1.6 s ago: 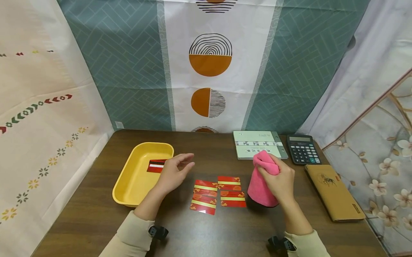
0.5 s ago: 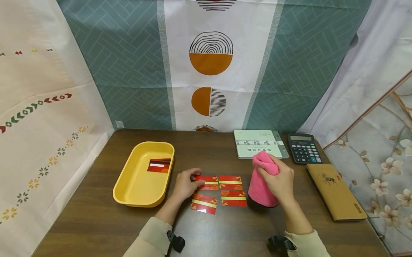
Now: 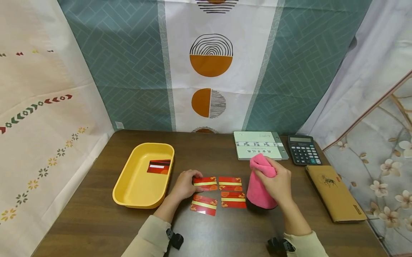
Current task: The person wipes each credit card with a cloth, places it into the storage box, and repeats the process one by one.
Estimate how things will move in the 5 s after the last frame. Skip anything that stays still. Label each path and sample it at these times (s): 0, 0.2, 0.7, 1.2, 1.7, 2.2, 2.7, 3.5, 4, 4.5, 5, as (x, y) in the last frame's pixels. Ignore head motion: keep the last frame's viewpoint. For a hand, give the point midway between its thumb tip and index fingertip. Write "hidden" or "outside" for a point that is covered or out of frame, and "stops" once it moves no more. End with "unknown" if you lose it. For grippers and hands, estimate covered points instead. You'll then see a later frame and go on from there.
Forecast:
pink cloth: (260, 182) (261, 182) (259, 183) (255, 182) (247, 178) (246, 176) (238, 179) (250, 179) (245, 181) (240, 181) (257, 179)
red credit card: (205, 184) (205, 183) (204, 178) (211, 168) (225, 161) (229, 162) (229, 161) (230, 159) (231, 167) (226, 167) (226, 167)
left hand: (201, 184) (200, 184) (200, 174) (205, 166) (217, 157) (221, 160) (226, 161) (221, 158) (226, 163) (222, 164) (214, 161)
right hand: (258, 162) (258, 162) (257, 163) (250, 163) (241, 159) (239, 157) (229, 163) (241, 164) (238, 164) (234, 165) (254, 161)

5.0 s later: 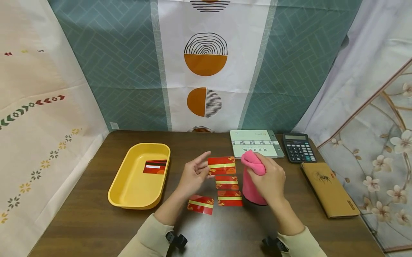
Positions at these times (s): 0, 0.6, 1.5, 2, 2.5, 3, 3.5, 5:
pink cloth: (253, 178) (255, 178) (244, 176) (236, 175) (235, 181) (249, 176) (244, 173) (255, 175)
red credit card: (221, 166) (220, 160) (225, 160) (221, 165) (230, 157) (227, 160) (227, 161) (201, 155)
left hand: (210, 161) (209, 162) (214, 161) (220, 163) (218, 161) (216, 161) (217, 162) (189, 153)
right hand: (249, 160) (253, 159) (238, 157) (226, 159) (226, 168) (241, 158) (238, 157) (254, 157)

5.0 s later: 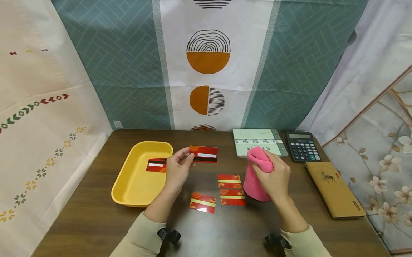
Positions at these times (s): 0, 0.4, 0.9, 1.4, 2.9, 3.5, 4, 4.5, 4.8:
red credit card: (203, 154) (183, 148) (159, 147) (157, 158) (157, 164) stops
left hand: (192, 152) (170, 146) (146, 147) (145, 155) (200, 158) (216, 172) (223, 180) (218, 180) (218, 180)
right hand: (257, 156) (257, 156) (258, 157) (258, 158) (261, 159) stops

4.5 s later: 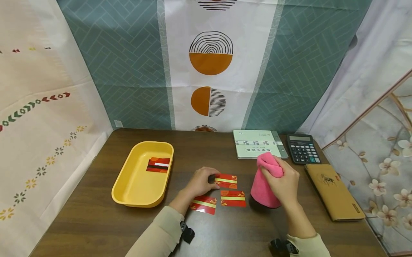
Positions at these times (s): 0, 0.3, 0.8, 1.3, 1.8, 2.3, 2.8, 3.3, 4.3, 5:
pink cloth: (265, 181) (265, 181) (265, 181) (261, 180) (253, 180) (240, 179) (239, 180) (243, 182) (239, 182) (253, 180)
red credit card: (226, 181) (225, 182) (223, 183) (225, 167) (232, 163) (228, 166) (236, 158) (234, 159) (236, 161) (231, 167)
left hand: (219, 181) (218, 181) (216, 182) (216, 166) (222, 162) (227, 164) (226, 163) (222, 162) (224, 165) (219, 166)
right hand: (266, 161) (265, 161) (265, 161) (260, 161) (247, 161) (233, 162) (232, 165) (236, 167) (231, 169) (246, 163)

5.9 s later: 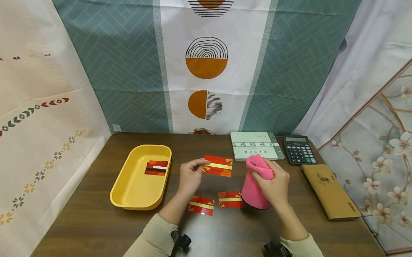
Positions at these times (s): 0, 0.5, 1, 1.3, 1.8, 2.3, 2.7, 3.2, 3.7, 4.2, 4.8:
pink cloth: (256, 182) (254, 183) (248, 182) (245, 180) (236, 180) (237, 185) (246, 180) (242, 179) (232, 185) (236, 185) (250, 183)
red credit card: (218, 166) (217, 160) (226, 165) (228, 166) (228, 164) (229, 163) (226, 163) (227, 166) (227, 166) (228, 165) (218, 164)
left hand: (206, 163) (208, 161) (214, 165) (219, 167) (223, 168) (219, 165) (218, 164) (219, 167) (221, 170) (218, 168) (207, 164)
right hand: (255, 164) (252, 164) (244, 164) (241, 162) (227, 164) (230, 169) (239, 164) (236, 163) (226, 168) (229, 172) (245, 167)

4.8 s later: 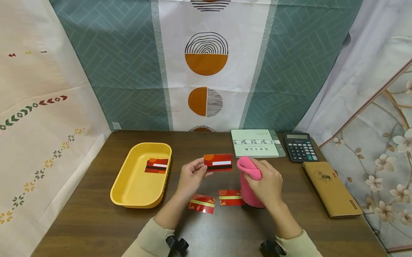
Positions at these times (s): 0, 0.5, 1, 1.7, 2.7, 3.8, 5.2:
pink cloth: (250, 181) (256, 181) (258, 182) (257, 182) (258, 182) (265, 187) (261, 187)
red credit card: (218, 163) (194, 151) (161, 142) (157, 160) (158, 166) stops
red credit card: (202, 203) (202, 203) (202, 203) (202, 203) (202, 203) (202, 203) (201, 192)
left hand: (207, 163) (182, 150) (149, 143) (145, 158) (162, 155) (198, 196) (196, 186)
right hand: (246, 165) (253, 163) (255, 164) (253, 164) (256, 164) (262, 169) (257, 169)

